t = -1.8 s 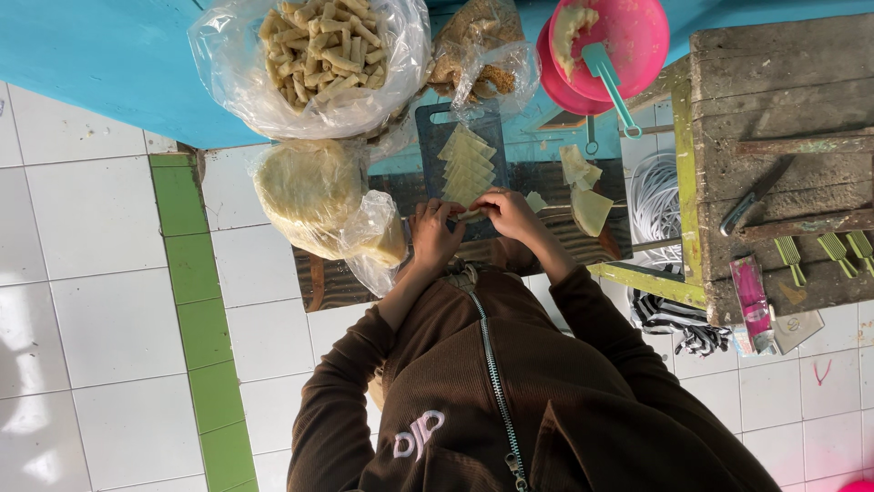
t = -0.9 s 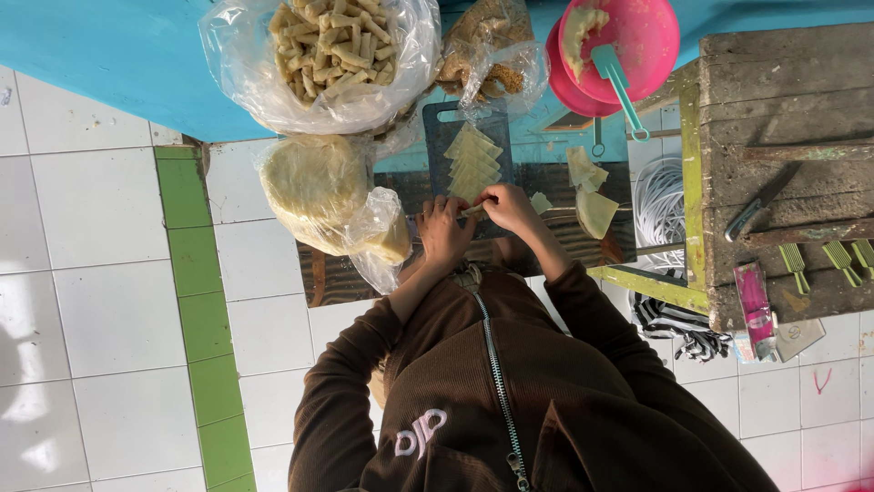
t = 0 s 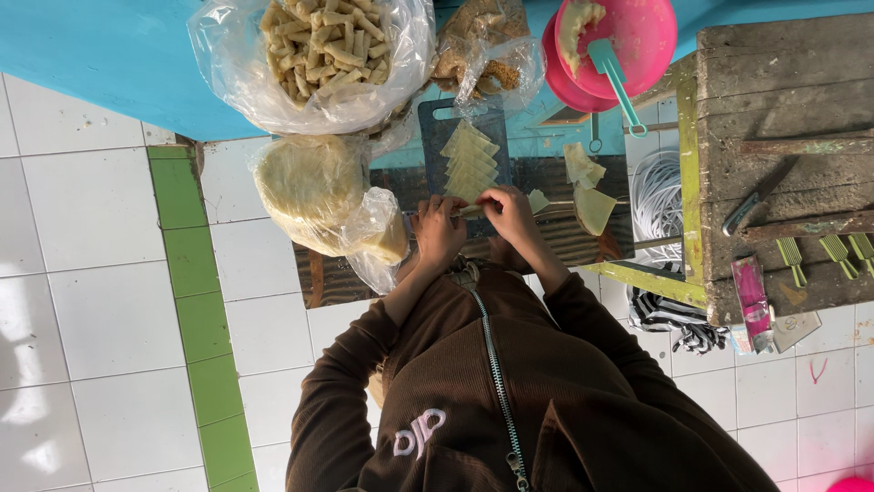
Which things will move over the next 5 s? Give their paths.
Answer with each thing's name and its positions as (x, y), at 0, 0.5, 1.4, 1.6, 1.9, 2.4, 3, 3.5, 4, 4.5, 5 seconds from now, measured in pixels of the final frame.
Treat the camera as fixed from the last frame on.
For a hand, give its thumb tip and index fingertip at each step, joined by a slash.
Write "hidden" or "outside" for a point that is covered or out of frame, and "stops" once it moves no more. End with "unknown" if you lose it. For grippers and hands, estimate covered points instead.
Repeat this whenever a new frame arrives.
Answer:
small pale spring roll wrapper: (470, 208) (468, 209) (466, 210) (465, 210) (465, 209) (467, 213) (468, 214) (471, 211) (473, 212) (470, 203) (525, 198)
right hand: (483, 203)/(480, 200) (473, 212)/(471, 204) (471, 210)/(473, 204) (470, 209)/(475, 202) (471, 208)/(475, 200) (474, 207)/(476, 201) (478, 211)/(475, 206) (479, 207)/(475, 202) (482, 207)/(479, 201) (490, 205)/(477, 195) (528, 197)/(523, 190)

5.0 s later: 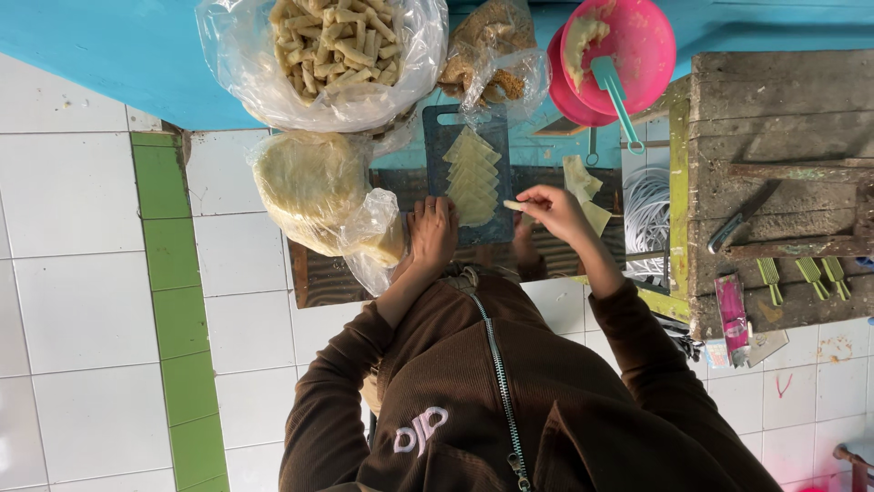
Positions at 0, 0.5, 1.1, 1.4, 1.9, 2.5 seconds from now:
right hand: (522, 205)/(516, 199) (510, 72)/(506, 61) (520, 103)/(530, 98) (508, 112)/(519, 112) (528, 107)/(529, 99) (521, 105)/(519, 96)

